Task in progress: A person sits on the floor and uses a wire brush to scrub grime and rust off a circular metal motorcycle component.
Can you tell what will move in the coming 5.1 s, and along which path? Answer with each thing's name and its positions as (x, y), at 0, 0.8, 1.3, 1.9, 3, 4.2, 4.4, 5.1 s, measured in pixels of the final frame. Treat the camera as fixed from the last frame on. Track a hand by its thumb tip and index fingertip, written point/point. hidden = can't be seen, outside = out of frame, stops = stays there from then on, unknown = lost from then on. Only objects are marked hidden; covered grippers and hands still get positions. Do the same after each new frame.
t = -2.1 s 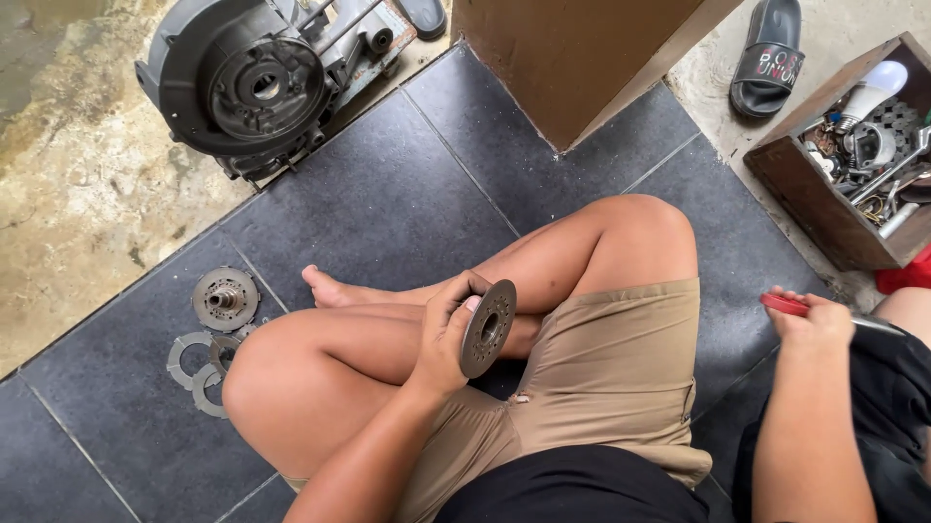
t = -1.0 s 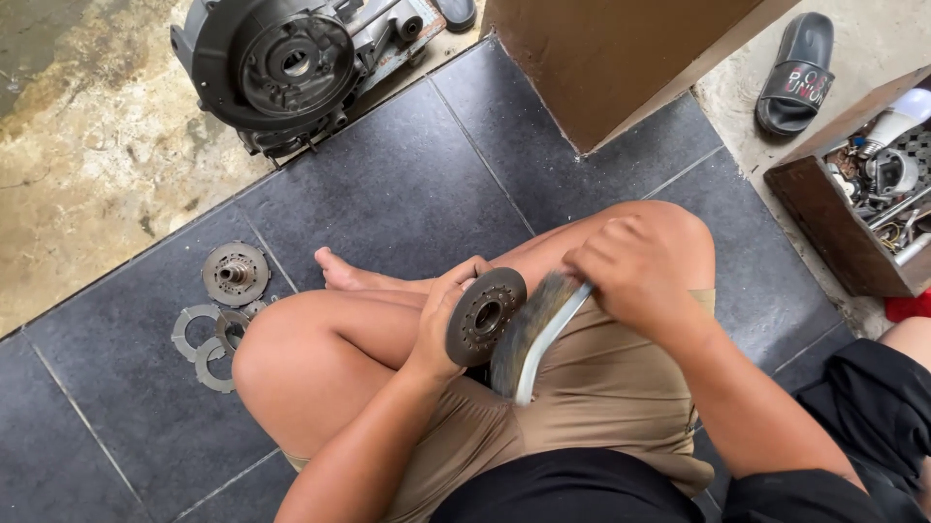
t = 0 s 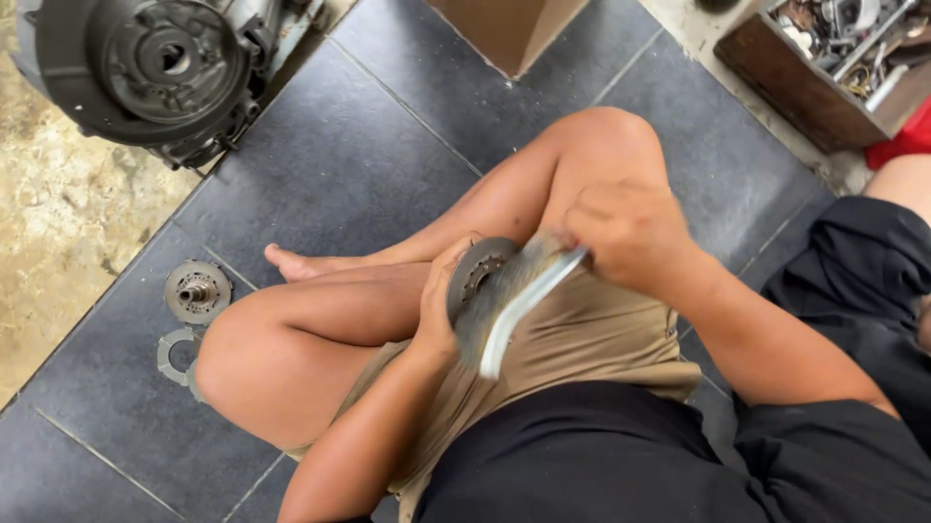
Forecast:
round metal clutch disc with center hole: (482, 279) (443, 267) (384, 237) (364, 245) (395, 242) (388, 247) (379, 238) (380, 239)
wire brush with red handle: (532, 291) (512, 295) (417, 285) (407, 303) (433, 264) (438, 195) (418, 255) (401, 265)
left hand: (473, 253)/(498, 273) (420, 259)/(455, 264) (317, 225)/(383, 217) (324, 218)/(366, 225) (374, 213)/(402, 234) (349, 216)/(395, 227) (350, 222)/(393, 224) (350, 231)/(388, 227)
right hand: (561, 231)/(583, 240) (534, 332)/(530, 232) (438, 288)/(466, 204) (412, 292)/(442, 210) (418, 194)/(459, 180) (450, 128)/(497, 148) (424, 166)/(472, 178) (402, 179)/(453, 188)

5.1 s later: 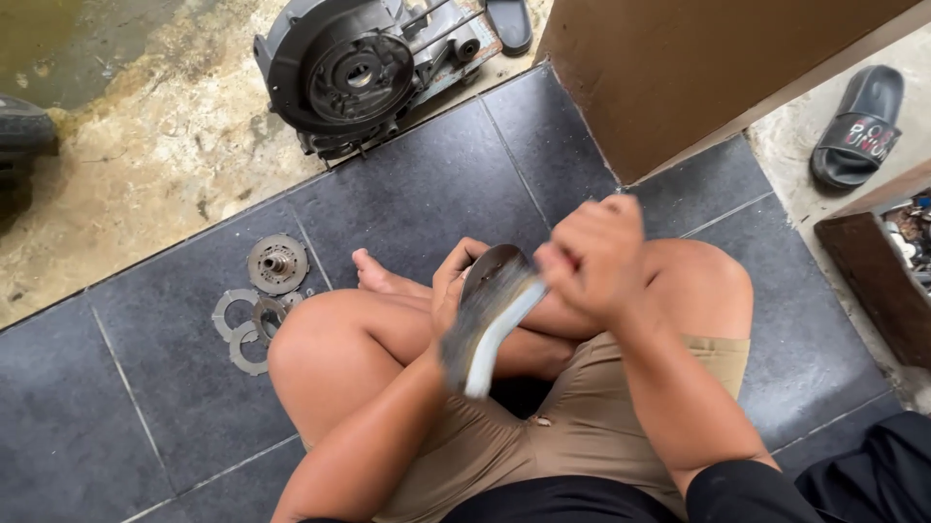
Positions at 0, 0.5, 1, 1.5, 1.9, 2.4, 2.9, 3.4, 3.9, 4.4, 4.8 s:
round metal clutch disc with center hole: (495, 286) (490, 297) (493, 298) (508, 308) (506, 316) (506, 312) (500, 306) (509, 305) (507, 305) (503, 306) (495, 314)
wire brush with red handle: (503, 315) (532, 278) (496, 340) (517, 365) (541, 348) (526, 383) (543, 357) (536, 364) (535, 363) (546, 341) (530, 388)
left hand: (477, 270)/(502, 278) (471, 266)/(502, 278) (473, 277)/(502, 289) (494, 285)/(517, 289) (493, 288)/(520, 294) (491, 284)/(526, 291) (478, 276)/(513, 285) (489, 278)/(522, 290) (489, 276)/(519, 292) (487, 275)/(514, 299) (474, 274)/(505, 304)
right hand: (538, 245)/(572, 267) (565, 225)/(595, 257) (529, 266)/(563, 290) (552, 286)/(575, 302) (573, 282)/(589, 284) (548, 321)/(581, 322) (572, 298)/(596, 308) (565, 302)/(592, 314) (566, 303)/(596, 317) (576, 290)/(610, 301) (552, 333)/(592, 336)

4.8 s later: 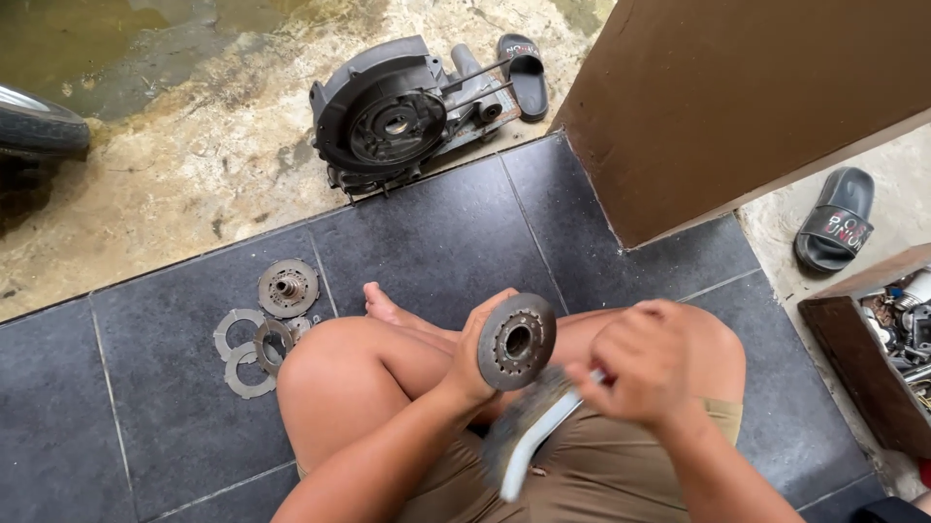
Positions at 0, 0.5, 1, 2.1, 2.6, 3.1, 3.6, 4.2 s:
round metal clutch disc with center hole: (516, 341) (523, 346) (527, 350) (531, 360) (525, 355) (515, 340) (514, 347) (532, 361)
wire brush with red handle: (544, 417) (546, 426) (552, 417) (545, 432) (563, 388) (558, 417) (554, 424) (554, 413)
left hand: (501, 301)/(526, 332) (508, 305)/(537, 336) (520, 311)/(542, 338) (518, 320)/(542, 350) (518, 318)/(530, 341) (532, 333)/(531, 335) (547, 361)/(528, 330) (529, 322)/(545, 349)
right hand: (570, 364)/(606, 370) (575, 361)/(611, 368) (590, 346)/(619, 361) (573, 367)/(609, 369) (599, 323)/(630, 339) (596, 349)/(626, 360) (586, 356)/(617, 367) (586, 341)/(616, 352)

